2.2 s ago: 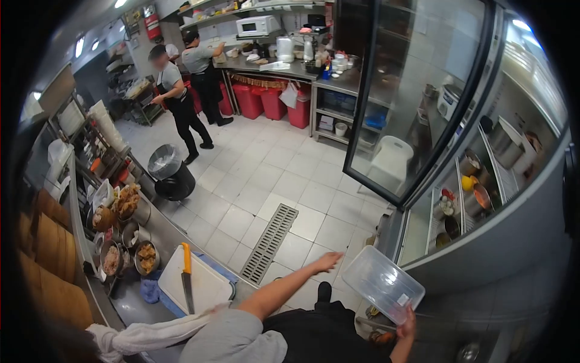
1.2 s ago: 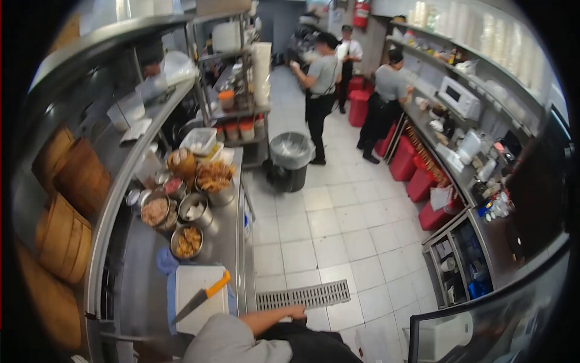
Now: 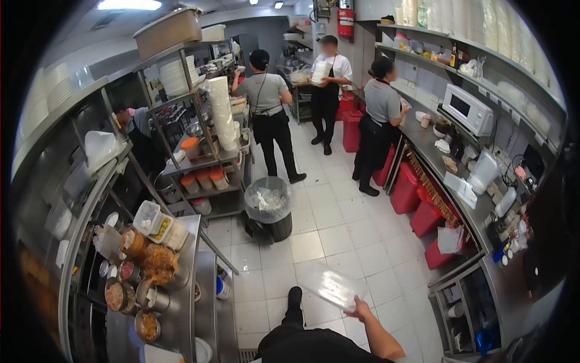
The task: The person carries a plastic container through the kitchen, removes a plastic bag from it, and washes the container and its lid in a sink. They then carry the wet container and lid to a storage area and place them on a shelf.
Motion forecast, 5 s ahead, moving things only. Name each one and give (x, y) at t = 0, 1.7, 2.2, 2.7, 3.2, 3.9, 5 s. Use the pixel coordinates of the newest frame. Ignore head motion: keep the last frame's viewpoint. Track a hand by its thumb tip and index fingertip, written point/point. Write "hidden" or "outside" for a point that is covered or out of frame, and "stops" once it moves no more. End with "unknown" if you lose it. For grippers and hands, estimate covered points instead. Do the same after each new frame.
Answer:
clear plastic container with lid: (333, 287) (361, 239) (349, 206) (346, 181) (329, 148) (316, 126) (319, 95)
left hand: (271, 343)/(269, 344) (278, 251)/(277, 254) (287, 230)/(283, 231) (289, 182)/(285, 187) (309, 138)/(306, 145) (301, 124)/(303, 130) (309, 91)/(310, 94)
right hand: (356, 293)/(353, 297) (377, 240)/(381, 248) (365, 203)/(365, 212) (359, 181)/(359, 190) (344, 146)/(344, 153) (327, 120)/(328, 129) (328, 95)/(328, 99)

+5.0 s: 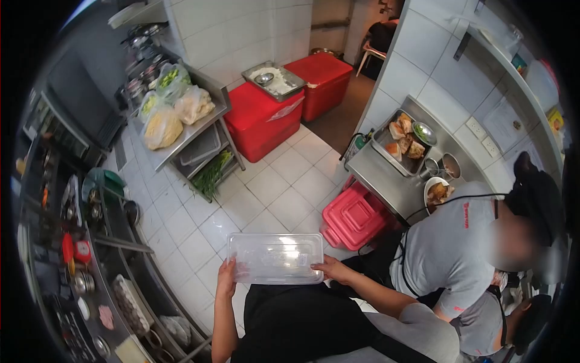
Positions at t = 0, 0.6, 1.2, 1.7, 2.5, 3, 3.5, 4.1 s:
clear plastic container with lid: (275, 258) (252, 126) (303, 60) (329, 55) (381, 48) (398, 41) (419, 40) (434, 44)
left hand: (233, 256)/(238, 254) (221, 137)/(226, 137) (273, 66)/(277, 68) (322, 71)/(324, 76) (372, 52)/(372, 56) (388, 46)/(390, 47) (411, 44)/(411, 43) (429, 48)/(428, 48)
right hand: (311, 263)/(309, 256) (282, 144)/(284, 149) (325, 84)/(323, 92) (333, 70)/(334, 77) (383, 63)/(383, 66) (399, 57)/(399, 61) (437, 61)/(438, 64) (452, 52)/(456, 58)

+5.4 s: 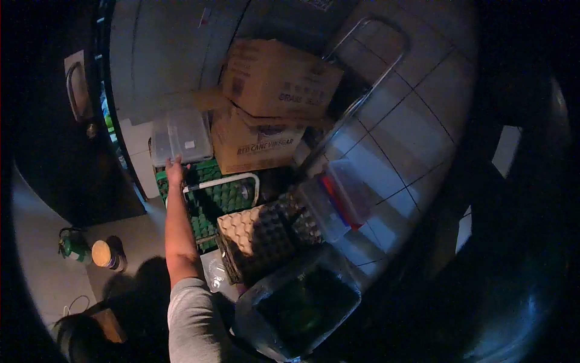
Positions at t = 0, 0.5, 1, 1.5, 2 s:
left hand: (177, 152)/(169, 153) (194, 234)/(185, 226) outside/(335, 357) outside outside
right hand: outside/(423, 360) outside outside outside outside

